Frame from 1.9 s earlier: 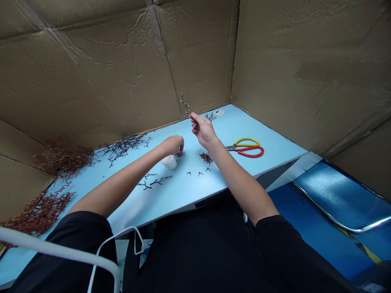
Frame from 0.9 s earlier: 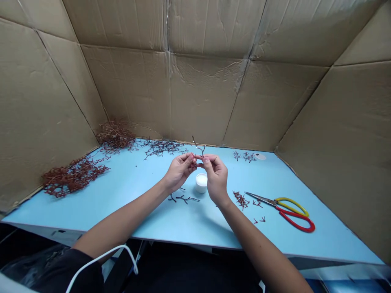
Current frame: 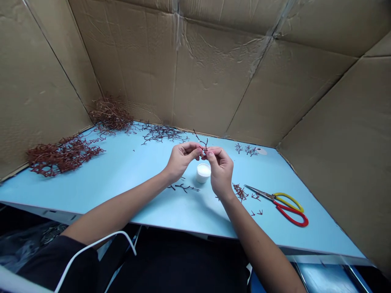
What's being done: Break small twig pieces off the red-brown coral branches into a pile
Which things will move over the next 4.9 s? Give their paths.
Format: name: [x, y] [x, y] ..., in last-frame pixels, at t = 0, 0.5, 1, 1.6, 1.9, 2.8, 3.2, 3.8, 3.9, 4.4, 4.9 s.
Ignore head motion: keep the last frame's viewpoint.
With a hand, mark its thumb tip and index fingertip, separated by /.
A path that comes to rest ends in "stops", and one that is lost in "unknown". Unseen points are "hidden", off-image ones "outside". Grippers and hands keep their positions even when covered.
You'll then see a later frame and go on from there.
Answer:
forked brown twig with white tips: [203, 144] [211, 143] [215, 143] [214, 144] [214, 145] [206, 149] [206, 149] [207, 149] [207, 149] [206, 149] [249, 132]
left hand: [205, 150]/[203, 150] [203, 150]/[195, 147] [204, 152]/[198, 145] [202, 152]/[194, 147] [203, 153]/[195, 150] [202, 152]/[195, 150] [201, 152]/[195, 150] [202, 152]/[195, 151] [202, 152]/[195, 151] [202, 153]/[196, 152] [220, 184]/[221, 180]
right hand: [208, 150]/[207, 157] [215, 149]/[213, 152] [218, 150]/[219, 152] [218, 150]/[219, 152] [219, 151]/[219, 152] [212, 152]/[214, 157] [212, 152]/[214, 157] [213, 152]/[215, 156] [213, 152]/[215, 156] [210, 153]/[213, 157] [251, 138]/[250, 141]

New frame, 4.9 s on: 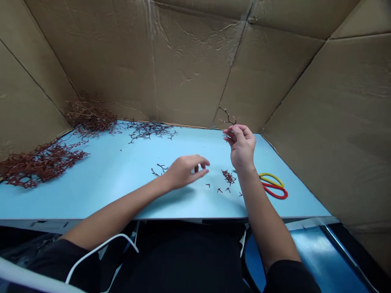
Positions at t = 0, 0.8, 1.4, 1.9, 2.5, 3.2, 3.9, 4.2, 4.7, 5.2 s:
forked brown twig with white tips: [230, 120] [227, 121] [224, 123] [223, 125] [241, 116] [240, 118] [227, 122] [212, 131] [193, 143] [189, 148]
tiny V-shaped twig piece: [208, 185] [210, 183] [168, 120] hidden hidden hidden hidden hidden hidden hidden
tiny V-shaped twig piece: [219, 190] [219, 190] [219, 190] [219, 190] [219, 190] [229, 188] [225, 186] [181, 143] [185, 149] [186, 152]
left hand: [207, 172]/[208, 168] [207, 180]/[209, 183] [169, 120]/[168, 120] [105, 89]/[98, 84] [221, 189]/[222, 185] [224, 187]/[232, 190] [225, 188]/[224, 189] [184, 142]/[179, 141] [184, 150]/[184, 149] [184, 153]/[184, 152]
right hand: [231, 125]/[232, 128] [230, 128]/[227, 133] [227, 130]/[224, 135] [227, 131]/[224, 135] [245, 124]/[241, 130] [245, 123]/[237, 130] [232, 128]/[228, 134] [218, 136]/[215, 140] [203, 151]/[202, 153] [199, 155]/[198, 157]

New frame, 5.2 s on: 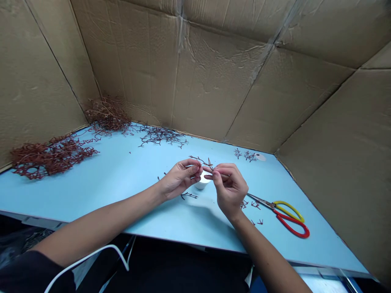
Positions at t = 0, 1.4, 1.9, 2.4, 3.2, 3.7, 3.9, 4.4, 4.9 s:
forked brown twig with white tips: [205, 164] [208, 159] [201, 158] [206, 164] [213, 166] [210, 168] stops
left hand: [200, 168]/[198, 166] [196, 156]/[192, 154] [194, 154]/[190, 153] [199, 160]/[195, 158] [205, 169]/[202, 168] [206, 171]/[203, 169] stops
right hand: [215, 173]/[213, 174] [218, 166]/[216, 168] [209, 166]/[209, 164] [207, 169]/[205, 165] [213, 168]/[214, 172] [211, 170]/[212, 176] [210, 169]/[212, 175] [208, 170]/[208, 174] [207, 170]/[207, 173]

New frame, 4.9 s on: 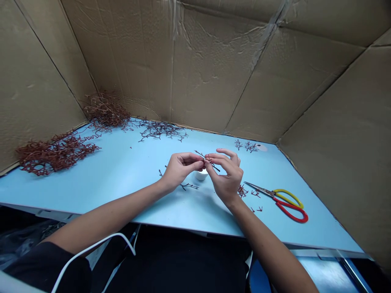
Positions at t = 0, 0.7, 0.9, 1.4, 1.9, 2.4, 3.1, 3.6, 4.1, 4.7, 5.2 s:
left hand: [206, 164]/[203, 162] [195, 157]/[194, 157] [196, 158]/[195, 158] [200, 162]/[198, 165] [200, 165]/[198, 168] [201, 166]/[198, 169] [202, 164]/[200, 167] [201, 163]/[199, 166] [200, 161]/[198, 164] stops
right hand: [206, 160]/[206, 164] [207, 164]/[207, 168] [208, 166]/[206, 170] [211, 166]/[207, 169] [210, 167]/[206, 169] [210, 168]/[206, 171] [209, 166]/[206, 167] [208, 164]/[209, 168] stops

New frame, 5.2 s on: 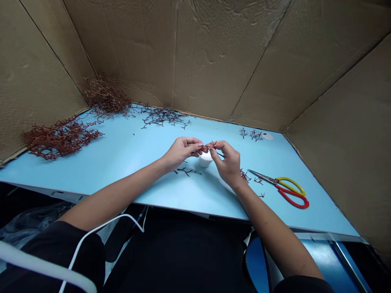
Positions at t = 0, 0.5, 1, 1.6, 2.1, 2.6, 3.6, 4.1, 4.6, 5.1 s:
forked brown twig with white tips: [210, 146] [208, 147] [208, 147] [209, 148] [210, 146] [221, 138] [232, 129] stops
long dark branched twig: [186, 171] [186, 171] [186, 171] [186, 171] [186, 171] [186, 171] [186, 171] [186, 171] [181, 172] [222, 149]
left hand: [207, 145]/[204, 149] [204, 143]/[202, 145] [206, 142]/[206, 141] [208, 150]/[210, 148] [208, 147]/[209, 142] [202, 137]/[200, 132] [193, 134]/[189, 126] [187, 117]/[179, 112] [181, 112]/[179, 119] [199, 139]/[199, 140]

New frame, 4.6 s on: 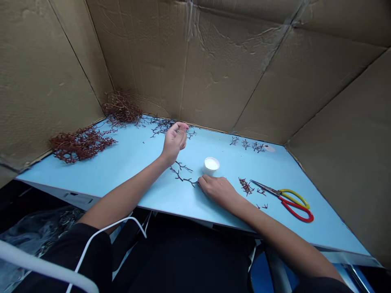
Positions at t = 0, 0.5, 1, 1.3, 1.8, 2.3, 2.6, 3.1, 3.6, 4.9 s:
long dark branched twig: [186, 179] [225, 159] [227, 156] [220, 158] [219, 158] [224, 158] [227, 160] [228, 164] [231, 165] [232, 166]
left hand: [190, 125]/[187, 130] [204, 149]/[204, 150] [204, 149]/[204, 149] [204, 148]/[205, 150] [207, 157]/[207, 157] [214, 157]/[214, 159] [218, 156]/[219, 159] [219, 160]/[219, 163] [223, 161]/[223, 164] [224, 160]/[223, 163]
right hand: [204, 183]/[203, 187] [229, 163]/[230, 168] [231, 160]/[232, 164] [222, 157]/[222, 160] [223, 158]/[223, 162] [224, 159]/[224, 165] [224, 163]/[224, 167] [224, 165]/[225, 168] stops

